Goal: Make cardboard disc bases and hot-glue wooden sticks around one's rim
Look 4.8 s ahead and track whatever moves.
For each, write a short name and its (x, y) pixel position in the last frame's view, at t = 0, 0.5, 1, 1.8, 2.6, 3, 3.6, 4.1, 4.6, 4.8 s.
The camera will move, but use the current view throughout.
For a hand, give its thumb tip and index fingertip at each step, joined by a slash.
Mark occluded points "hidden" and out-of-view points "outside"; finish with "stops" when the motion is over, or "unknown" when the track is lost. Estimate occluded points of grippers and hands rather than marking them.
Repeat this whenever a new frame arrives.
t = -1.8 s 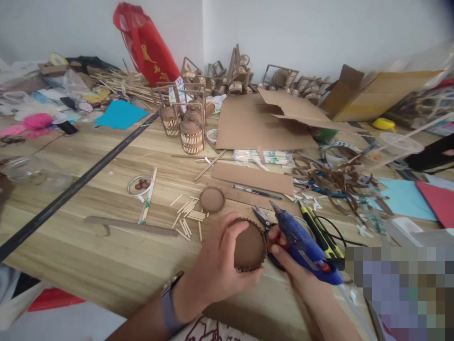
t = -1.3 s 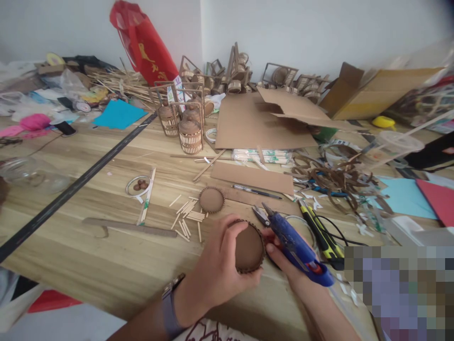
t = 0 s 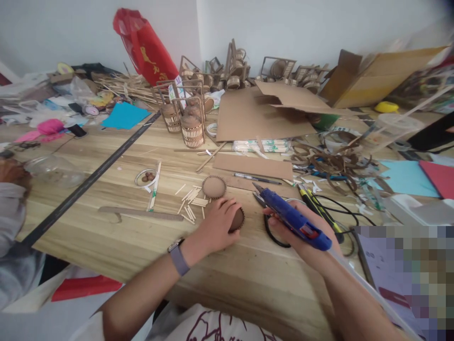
blue hot glue gun: (293, 219) (324, 217) (307, 237) (275, 233) stops
left hand: (235, 229)/(242, 206) (235, 225)/(249, 204) (235, 227)/(250, 206) (239, 228)/(253, 213) stops
right hand: (270, 217)/(268, 213) (297, 219)/(288, 221) (289, 245)/(292, 229) (263, 241)/(271, 248) (263, 241)/(273, 250) (264, 241)/(273, 250) (263, 242)/(273, 249) stops

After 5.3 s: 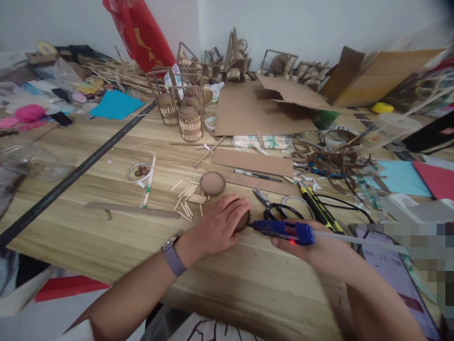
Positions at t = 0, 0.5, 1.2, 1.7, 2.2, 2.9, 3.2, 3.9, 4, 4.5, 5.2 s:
cardboard disc with corrugated rim: (240, 218) (238, 218) (237, 217) (237, 216) (237, 214) (232, 212) (232, 212) (234, 212) (234, 211) (232, 207) (231, 208)
blue hot glue gun: (285, 231) (282, 232) (283, 235) (287, 235) (327, 232) (290, 225) (287, 226) (281, 232) (281, 232) (271, 234) (267, 235)
left hand: (235, 228)/(252, 205) (234, 230)/(250, 206) (238, 230)/(248, 202) (236, 227)/(245, 200) (239, 228)/(245, 200) (201, 213)/(208, 206) (205, 209)/(209, 212) (230, 230)/(228, 215) (229, 228)/(229, 213) (226, 222)/(226, 210) (226, 222)/(224, 211)
right hand: (271, 237)/(271, 238) (268, 239)/(271, 237) (270, 241)/(271, 241) (274, 241)/(274, 239) (305, 239)/(297, 235) (276, 230)/(279, 239) (271, 231)/(271, 232) (266, 240)/(266, 234) (266, 240)/(266, 232) (257, 238)/(263, 238) (254, 238)/(264, 244)

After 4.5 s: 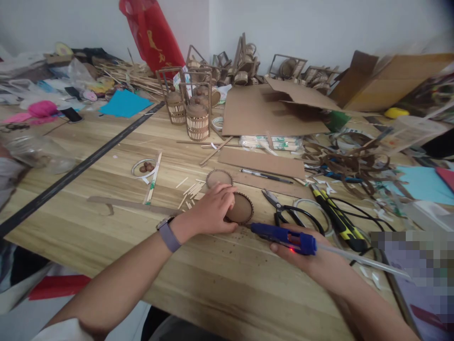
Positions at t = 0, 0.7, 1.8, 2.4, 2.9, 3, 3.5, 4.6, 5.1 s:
blue hot glue gun: (285, 238) (281, 238) (281, 238) (281, 238) (281, 238) (282, 238) (294, 223) (279, 199) (279, 199)
left hand: (233, 223)/(233, 210) (233, 224)/(231, 211) (233, 225)/(230, 211) (233, 226)/(229, 212) (233, 225)/(230, 212) (233, 225)/(230, 213) (233, 227)/(230, 213) (261, 242)/(278, 240) (246, 237)/(250, 191)
right hand: (269, 242)/(274, 243) (265, 241)/(275, 249) (266, 241)/(273, 249) (265, 241)/(272, 248) (265, 240)/(271, 246) (266, 241)/(271, 246) (277, 224)/(278, 231) (262, 230)/(254, 221) (254, 213)/(254, 210)

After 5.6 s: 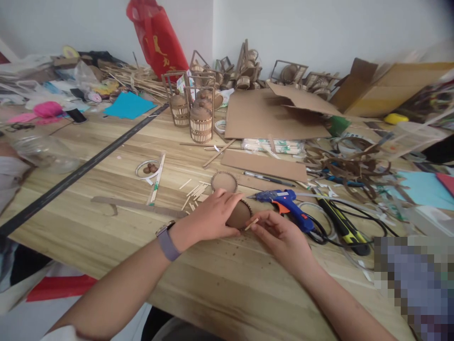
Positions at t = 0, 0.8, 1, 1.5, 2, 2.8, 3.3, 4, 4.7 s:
cardboard disc with corrugated rim: (239, 215) (239, 215) (239, 215) (238, 214) (239, 216) (239, 215) (226, 209) stops
blue hot glue gun: (284, 203) (284, 203) (284, 203) (284, 203) (284, 203) (282, 200) (286, 198) (287, 212) (282, 217)
short wooden stick: (251, 224) (245, 229) (245, 229) (244, 228) (244, 228) (230, 219) stops
left hand: (240, 233)/(247, 198) (239, 235)/(245, 196) (239, 235)/(245, 196) (239, 235)/(246, 198) (244, 239)/(248, 200) (240, 230)/(243, 199) (226, 224)/(230, 192) (227, 226)/(233, 191) (230, 229)/(234, 192)
right hand: (251, 224)/(250, 224) (248, 228)/(244, 231) (248, 228)/(244, 232) (248, 227)/(243, 234) (248, 226)/(244, 233) (284, 208)/(289, 212) (263, 208)/(263, 208) (280, 224)/(265, 227) (266, 221)/(267, 237)

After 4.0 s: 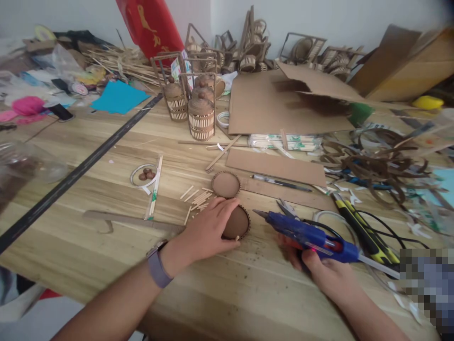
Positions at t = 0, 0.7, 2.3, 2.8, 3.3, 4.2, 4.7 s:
blue hot glue gun: (312, 237) (305, 241) (332, 236) (334, 237) (315, 244) (293, 266) (290, 267)
right hand: (302, 250)/(280, 245) (285, 246)/(284, 258) (308, 238)/(306, 237) (307, 240)/(305, 239) (293, 251)/(293, 255) (279, 269)/(287, 275) (275, 269)/(285, 276)

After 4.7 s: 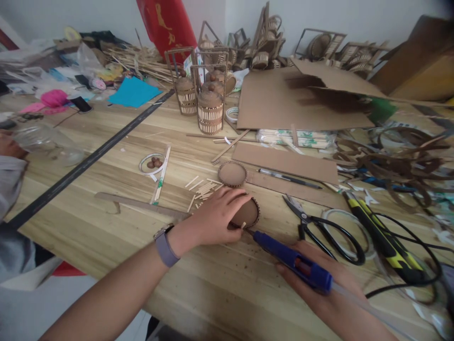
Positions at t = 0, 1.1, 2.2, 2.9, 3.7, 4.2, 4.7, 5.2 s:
blue hot glue gun: (294, 260) (292, 259) (293, 258) (293, 259) (320, 227) (299, 200) stops
short wooden stick: hidden hidden hidden hidden hidden hidden (216, 188) (260, 223)
left hand: (241, 228)/(252, 197) (241, 227)/(253, 199) (241, 226)/(252, 200) (240, 226)/(252, 200) (238, 227)/(253, 195) (211, 192)/(212, 194) (211, 192)/(209, 198) (252, 228)/(265, 217)
right hand: (278, 262)/(288, 270) (278, 259)/(290, 270) (277, 257)/(291, 270) (277, 257)/(292, 270) (300, 229)/(297, 240) (310, 209)/(308, 193) (308, 225)/(297, 217) (261, 228)/(253, 225)

